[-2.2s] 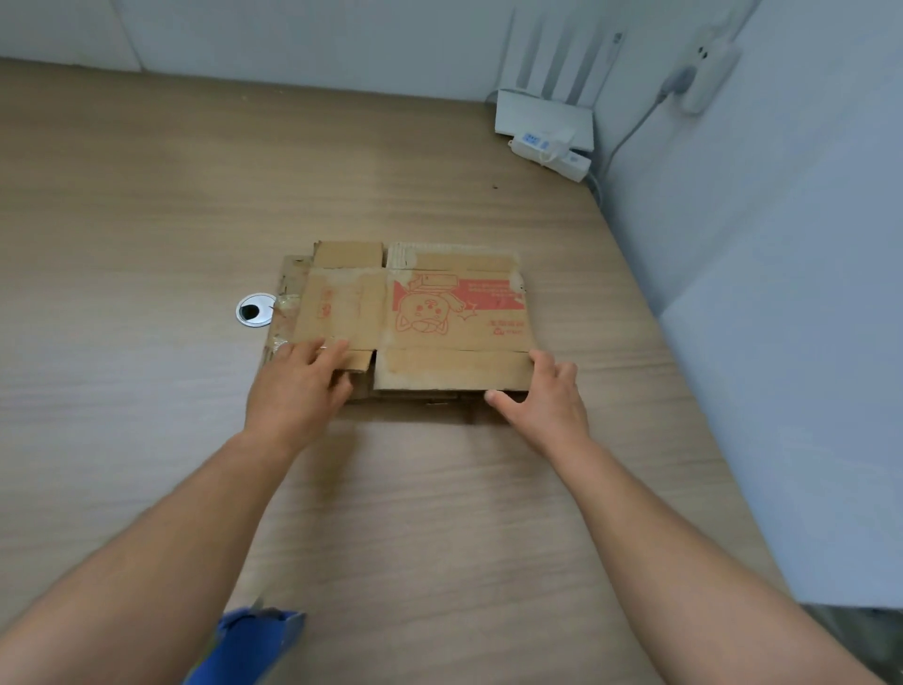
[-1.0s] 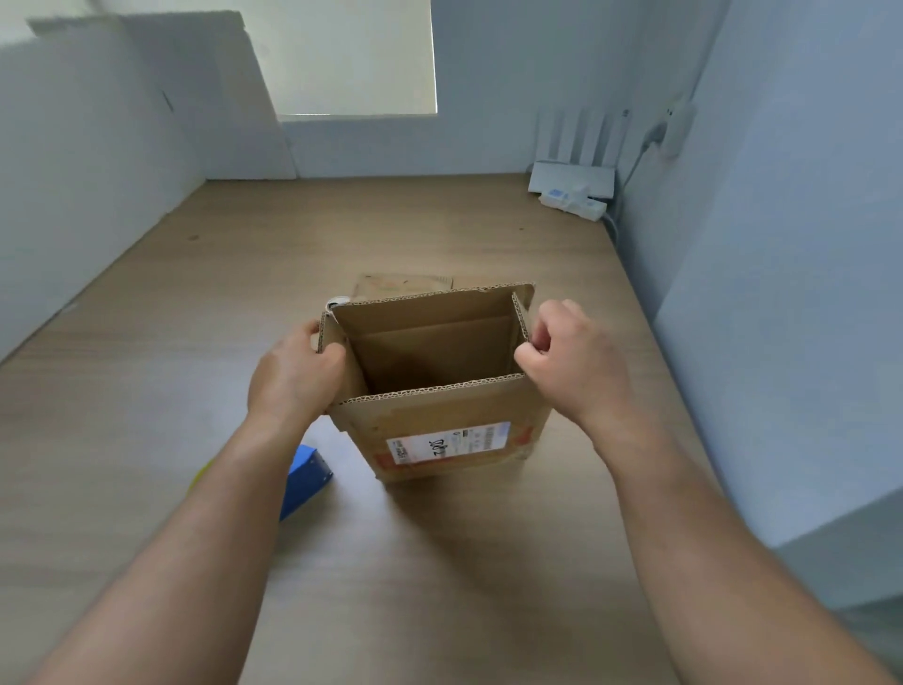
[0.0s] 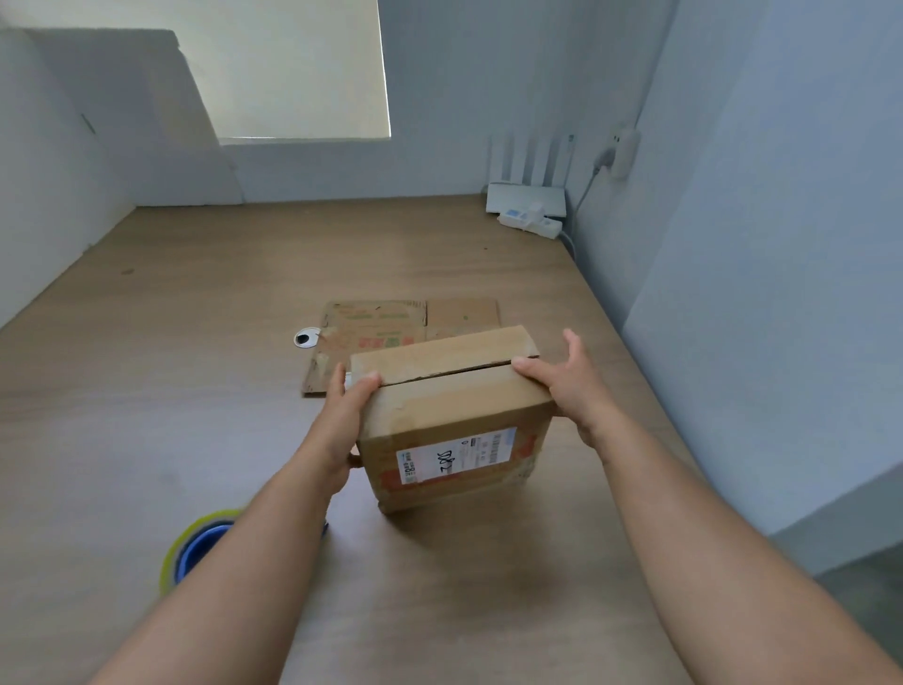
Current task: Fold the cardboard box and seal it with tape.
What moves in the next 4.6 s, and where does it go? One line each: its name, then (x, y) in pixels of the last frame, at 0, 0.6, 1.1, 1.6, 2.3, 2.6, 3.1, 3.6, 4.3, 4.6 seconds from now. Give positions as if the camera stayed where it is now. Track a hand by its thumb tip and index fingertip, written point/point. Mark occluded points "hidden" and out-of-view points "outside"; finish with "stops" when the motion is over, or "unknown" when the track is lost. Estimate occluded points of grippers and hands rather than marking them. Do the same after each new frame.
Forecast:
brown cardboard box with red print: (451, 419) (441, 432) (445, 506) (440, 494) (436, 500) (434, 503) (432, 505) (433, 505) (440, 515) (440, 514)
blue tape dispenser with tape roll: (212, 548) (212, 548) (212, 548) (212, 548) (212, 548) (212, 548) (212, 548) (242, 544) (409, 459) (411, 460)
left hand: (380, 370)/(354, 358) (360, 376)/(378, 394) (363, 438)/(382, 466) (356, 442)/(360, 422) (371, 451)/(352, 411) (362, 452)/(354, 418) (286, 479)/(264, 509) (285, 528)/(246, 542) (443, 474)/(399, 448) (445, 474)/(403, 447)
right hand: (513, 355)/(546, 336) (515, 369)/(506, 384) (520, 429)/(509, 459) (513, 430)/(516, 412) (495, 440)/(501, 410) (495, 447)/(496, 408) (495, 445)/(497, 410) (496, 446)/(497, 411) (509, 420)/(510, 389) (480, 436)/(472, 387)

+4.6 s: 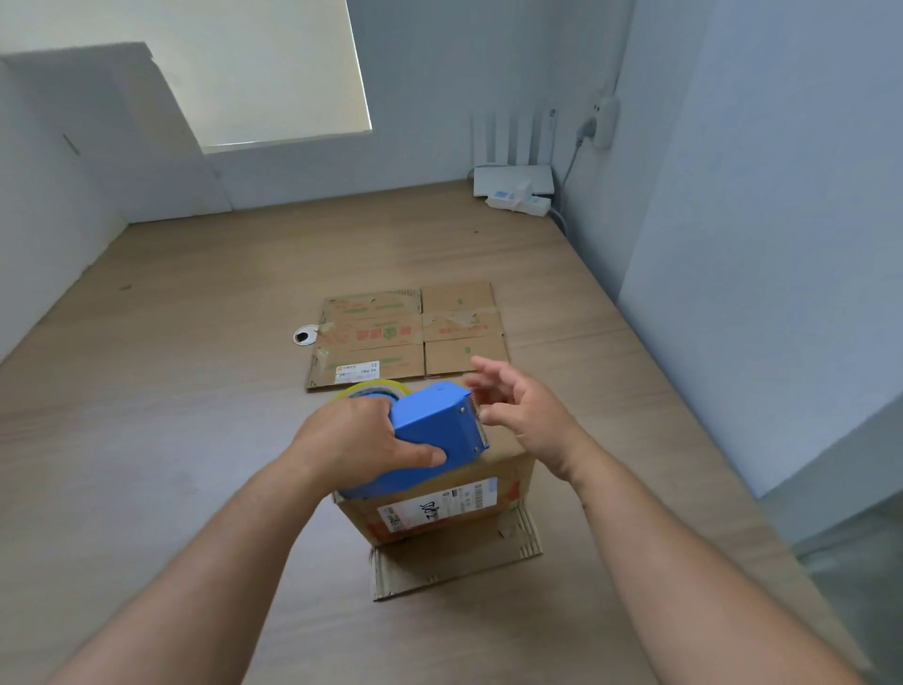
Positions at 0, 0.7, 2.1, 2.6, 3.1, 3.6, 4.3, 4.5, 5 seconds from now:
brown cardboard box with red print: (444, 491) (444, 491) (450, 482) (434, 479) (427, 471) (427, 476) (420, 477) (428, 475) (426, 487)
blue tape dispenser with tape roll: (409, 435) (350, 428) (427, 409) (385, 407) (198, 468) (254, 476) stops
left hand: (444, 447)/(403, 426) (408, 403)/(357, 421) (485, 397)/(429, 394) (442, 388)/(401, 404) (234, 453)/(220, 481) (282, 454)/(261, 459) (324, 417)/(302, 403) (342, 424)/(357, 436) (366, 544)/(356, 427)
right hand: (477, 410)/(466, 363) (485, 381)/(483, 389) (517, 382)/(516, 415) (518, 388)/(527, 419) (513, 388)/(525, 419) (517, 389)/(522, 420) (516, 390)/(519, 422) (514, 388)/(517, 419) (478, 378)/(483, 399)

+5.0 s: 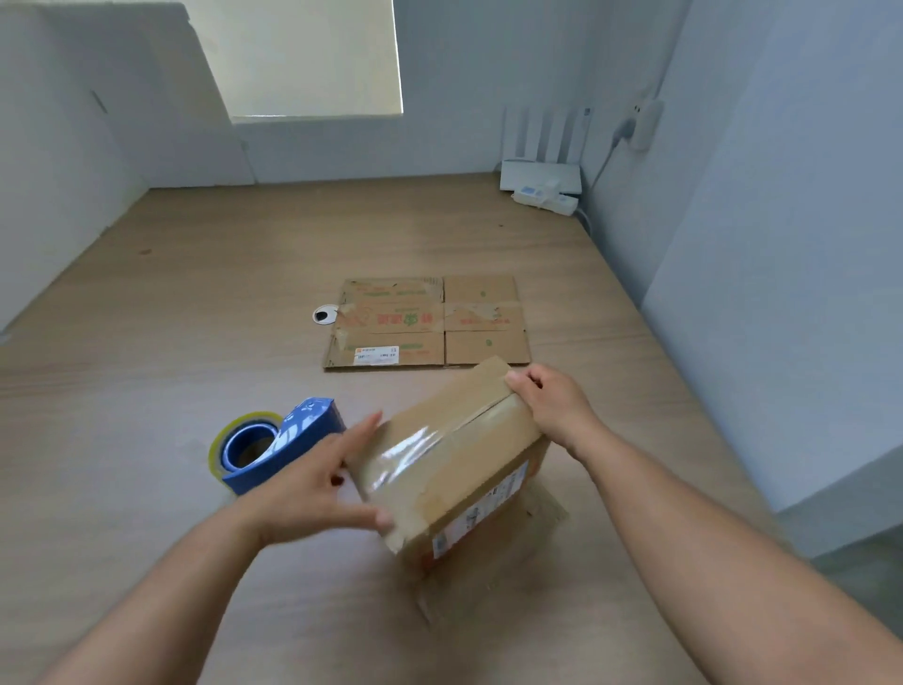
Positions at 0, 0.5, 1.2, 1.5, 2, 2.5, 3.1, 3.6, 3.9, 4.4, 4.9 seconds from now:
brown cardboard box with red print: (454, 473) (455, 464) (453, 449) (441, 436) (433, 433) (423, 430) (416, 429) (407, 455) stops
blue tape dispenser with tape roll: (275, 445) (275, 445) (275, 445) (275, 445) (275, 445) (275, 445) (290, 442) (315, 439) (314, 457) (185, 504) (226, 493)
left hand: (395, 525)/(386, 408) (466, 536)/(410, 424) (445, 506)/(411, 409) (440, 488)/(431, 425) (432, 489)/(427, 423) (326, 433)/(297, 397) (310, 445)/(287, 448) (315, 466)/(324, 431) (316, 479)/(328, 450) (191, 514)/(216, 498) (265, 479)/(237, 490)
right hand: (508, 370)/(510, 391) (430, 373)/(503, 338) (444, 501)/(452, 413) (451, 485)/(450, 419) (458, 479)/(459, 422) (438, 488)/(446, 425) (436, 487)/(449, 423) (418, 403)/(414, 377) (404, 399)/(405, 415) (519, 437)/(520, 460) (522, 456)/(513, 479)

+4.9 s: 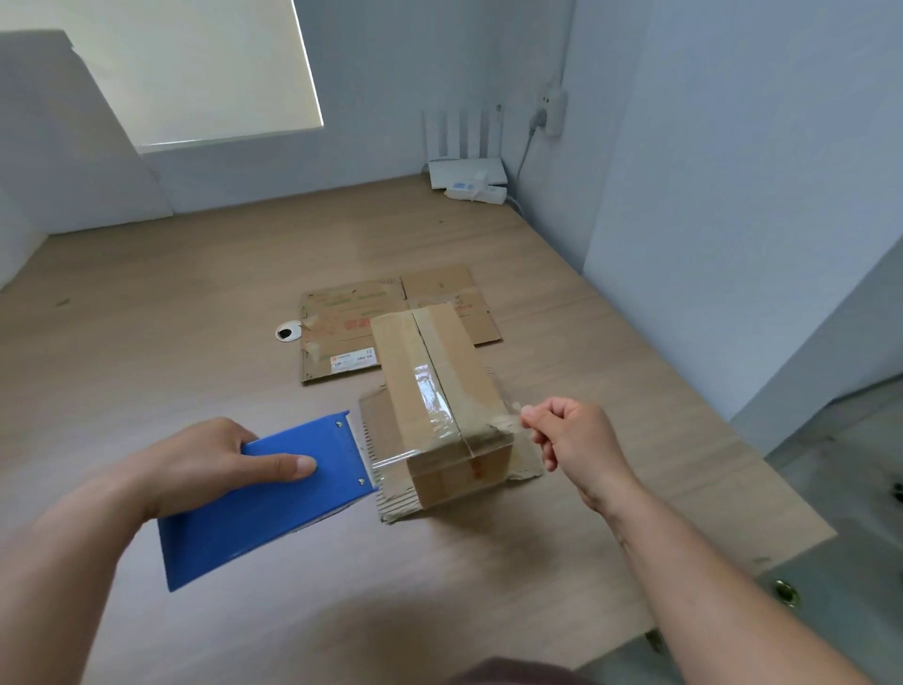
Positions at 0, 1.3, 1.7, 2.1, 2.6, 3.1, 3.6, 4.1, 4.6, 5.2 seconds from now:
brown cardboard box with red print: (442, 407) (414, 413) (417, 412) (433, 402) (449, 396) (449, 395) (450, 386) (449, 387) (448, 378) (467, 395)
blue tape dispenser with tape roll: (265, 497) (267, 497) (271, 513) (273, 526) stops
left hand: (312, 466)/(269, 497) (326, 474)/(303, 472) (300, 506)/(277, 507) (373, 450)/(341, 423) (408, 419)/(411, 421) (439, 438)/(402, 396) (404, 437)/(408, 386) (406, 442)/(413, 385) (411, 430)/(414, 405) (442, 406)/(424, 369)
right hand: (526, 409)/(524, 430) (428, 416)/(459, 369) (436, 409)/(455, 375) (462, 398)/(477, 357) (501, 386)/(503, 409) (465, 432)/(473, 371) (478, 419)/(469, 363) (495, 418)/(470, 370) (500, 417)/(484, 396) (478, 433)/(514, 350)

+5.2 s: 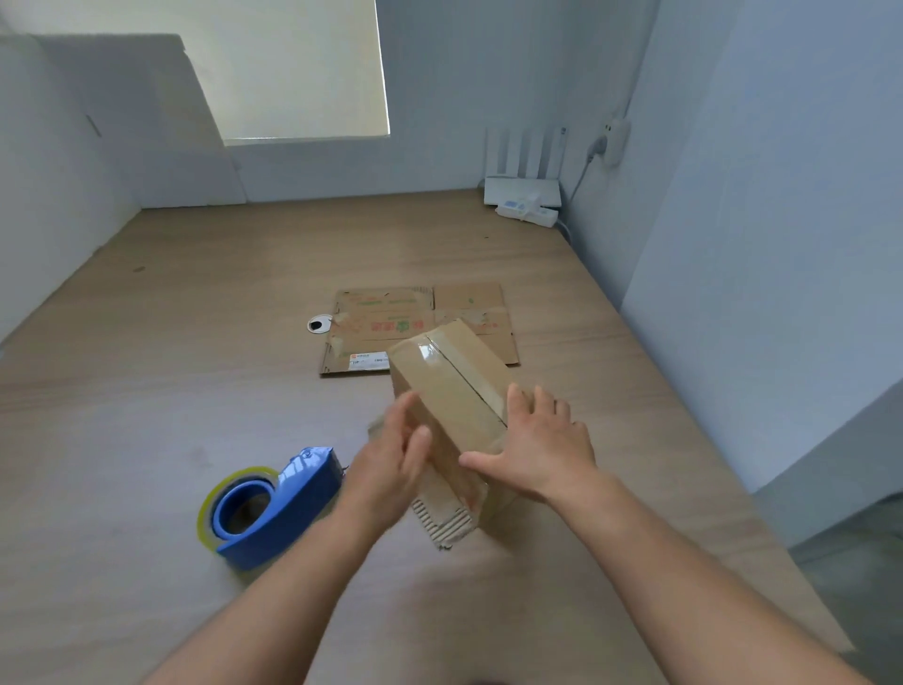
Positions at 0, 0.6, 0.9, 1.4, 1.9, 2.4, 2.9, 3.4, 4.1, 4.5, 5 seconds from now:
brown cardboard box with red print: (451, 417) (494, 446) (473, 425) (455, 416) (451, 416) (451, 417) (454, 413) (462, 414) stops
blue tape dispenser with tape roll: (269, 507) (269, 507) (269, 507) (269, 507) (267, 499) (270, 499) (342, 408) (385, 404) (404, 420) (350, 444) (310, 491)
left hand: (427, 423)/(418, 382) (442, 428)/(417, 379) (480, 481)/(442, 444) (415, 445)/(386, 430) (328, 477)/(271, 473) (307, 509)/(274, 511) (353, 420)/(337, 410) (384, 432)/(379, 407) (398, 455)/(396, 421) (363, 448)/(354, 438) (361, 461)/(309, 493)
right hand: (458, 456)/(514, 378) (555, 422)/(559, 346) (524, 378)/(521, 405) (455, 415)/(489, 373) (459, 415)/(499, 367) (459, 415)/(499, 369) (473, 383)/(499, 363) (464, 354)/(473, 371) (459, 369)/(458, 375) (498, 388)/(503, 401) (542, 420)/(544, 435)

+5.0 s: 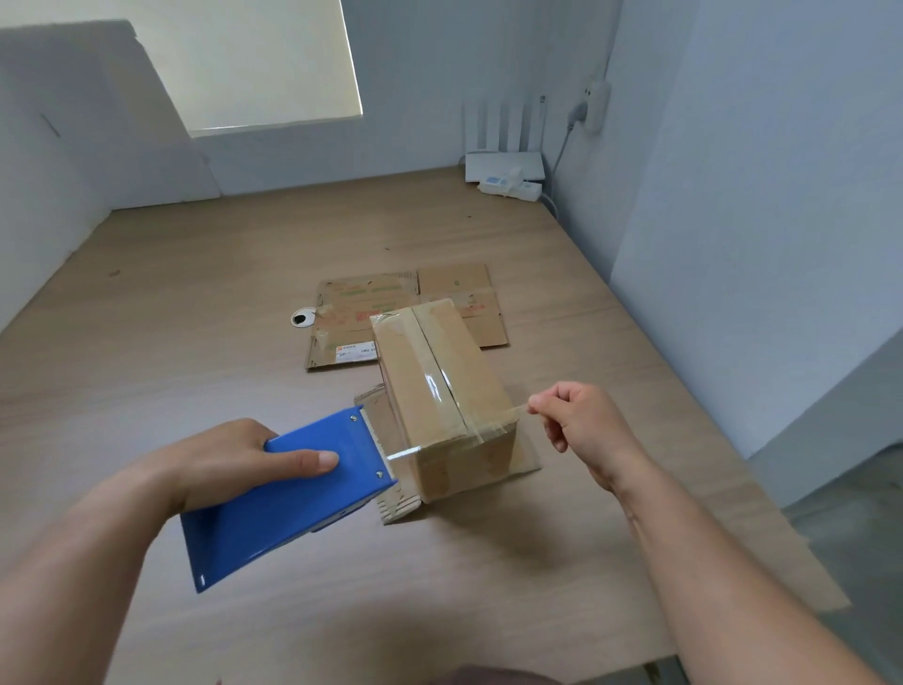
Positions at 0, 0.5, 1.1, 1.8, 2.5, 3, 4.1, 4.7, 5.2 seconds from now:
brown cardboard box with red print: (446, 401) (446, 401) (422, 398) (418, 405) (418, 400) (430, 401) (419, 396) (416, 387) (417, 379)
blue tape dispenser with tape roll: (288, 494) (315, 490) (304, 492) (250, 504) (239, 515) stops
left hand: (337, 460)/(293, 493) (367, 456)/(314, 483) (359, 455)/(309, 480) (289, 492)/(258, 485) (405, 420)/(387, 414) (390, 406)/(370, 386) (381, 434)/(379, 403) (393, 432)/(392, 396) (390, 426)/(389, 396)
right hand: (531, 401)/(533, 416) (515, 427)/(519, 440) (437, 396)/(486, 356) (431, 396)/(482, 359) (452, 414)/(480, 400) (480, 395)/(486, 373) (478, 433)/(461, 385) (479, 436)/(473, 411) (464, 435)/(463, 394)

